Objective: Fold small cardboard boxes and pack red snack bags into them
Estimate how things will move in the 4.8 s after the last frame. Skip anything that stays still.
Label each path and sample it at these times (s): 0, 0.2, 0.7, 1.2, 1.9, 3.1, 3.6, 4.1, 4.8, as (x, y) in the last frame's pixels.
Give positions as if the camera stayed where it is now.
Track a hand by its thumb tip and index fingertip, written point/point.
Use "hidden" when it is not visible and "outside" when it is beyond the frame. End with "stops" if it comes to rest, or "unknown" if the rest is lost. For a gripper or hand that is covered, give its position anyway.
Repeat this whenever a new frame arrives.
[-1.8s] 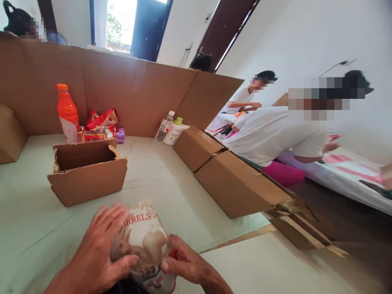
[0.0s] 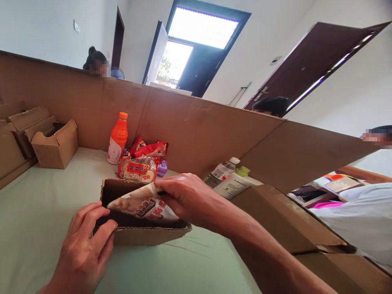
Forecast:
small cardboard box: (144, 222) (140, 219) (139, 217) (142, 218) (136, 217) hidden (247, 213) stops
small cardboard box: (56, 145) (56, 145) (56, 145) (56, 145) (56, 145) (56, 145) (56, 145) (65, 153) (108, 217)
left hand: (105, 226)/(117, 226) (105, 226)/(119, 226) (110, 230)/(119, 218) (110, 212)/(112, 189) (108, 199)/(118, 195) (123, 242)/(129, 232) (76, 170)/(70, 156) (62, 155)/(61, 155) (75, 258)/(67, 204)

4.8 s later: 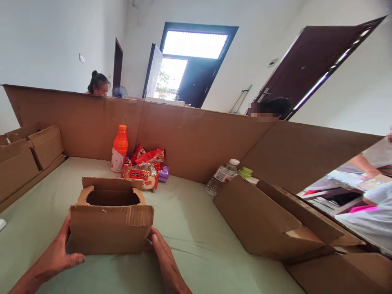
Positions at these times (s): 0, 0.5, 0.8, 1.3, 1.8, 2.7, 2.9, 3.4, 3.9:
small cardboard box: (112, 219) (133, 231) (134, 232) (135, 235) (132, 237) (129, 247) (128, 244) (143, 250) (139, 241)
red and gold rice cracker bag: (140, 176) (140, 176) (140, 176) (140, 182) (166, 175) (133, 214) (133, 219) (128, 227) (119, 230)
left hand: (83, 253)/(76, 208) (92, 249)/(92, 196) (104, 249)/(98, 200) (100, 249)/(99, 200) (100, 256)/(96, 201) (102, 258)/(100, 204) (100, 266)/(101, 204) (103, 276)/(104, 208) (106, 259)/(104, 205)
right hand: (152, 235)/(142, 227) (175, 230)/(168, 226) (148, 178)/(144, 166) (153, 184)/(149, 187) (180, 185)/(180, 193) (155, 225)/(150, 235) (154, 226)/(155, 241) (149, 240)/(150, 250) (130, 246)/(125, 239)

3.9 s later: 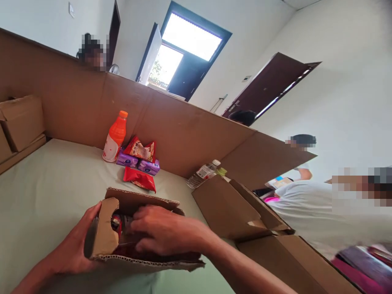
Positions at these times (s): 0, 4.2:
small cardboard box: (141, 237) (277, 261)
small cardboard box: (5, 145) (102, 217)
left hand: (108, 260)/(103, 200) (83, 231)/(88, 241)
right hand: (136, 246)/(129, 237) (150, 230)/(141, 221)

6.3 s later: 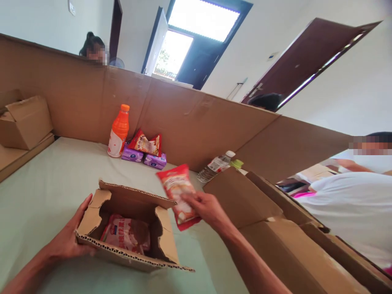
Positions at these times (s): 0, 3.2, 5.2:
small cardboard box: (130, 229) (130, 229) (214, 187)
red snack bag: (180, 196) (129, 235) hidden
left hand: (97, 248)/(89, 193) (100, 250)/(96, 199) (109, 214)/(108, 193)
right hand: (181, 196)/(190, 207) (152, 248)/(152, 256) (216, 198)/(230, 189)

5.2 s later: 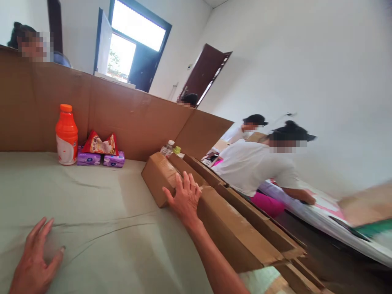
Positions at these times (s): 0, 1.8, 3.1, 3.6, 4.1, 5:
small cardboard box: hidden (85, 233) hidden hidden (77, 245) (14, 277)
red snack bag: (100, 145) (100, 145) (100, 145) (99, 146) (113, 151) (75, 228)
left hand: (62, 242)/(57, 217) (24, 272)/(42, 233) unknown
right hand: (165, 187)/(173, 176) (123, 222)/(113, 209) (133, 168)/(131, 175) (100, 150)/(103, 146) (123, 173)/(124, 176) (97, 234)/(98, 239)

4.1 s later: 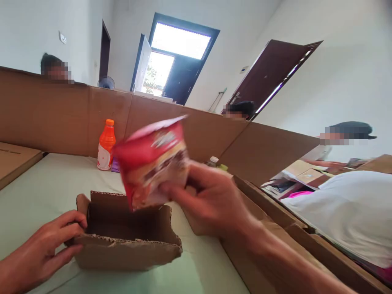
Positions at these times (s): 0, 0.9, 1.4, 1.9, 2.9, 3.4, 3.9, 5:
small cardboard box: (126, 234) (120, 233) (123, 234) (125, 230) (126, 232) (117, 232) (262, 293) (270, 293)
red snack bag: (153, 163) (109, 225) (119, 229) (119, 229) hidden hidden hidden hidden
left hand: (78, 245)/(80, 251) (76, 244)/(80, 254) (72, 252)/(81, 245) (89, 242)/(92, 214) (91, 231)/(96, 213) unknown
right hand: (161, 184)/(162, 187) (128, 236)/(128, 241) (167, 220)/(164, 221) (167, 245)/(157, 219) (158, 245)/(146, 222) (144, 260)/(132, 214) outside/(288, 285) outside

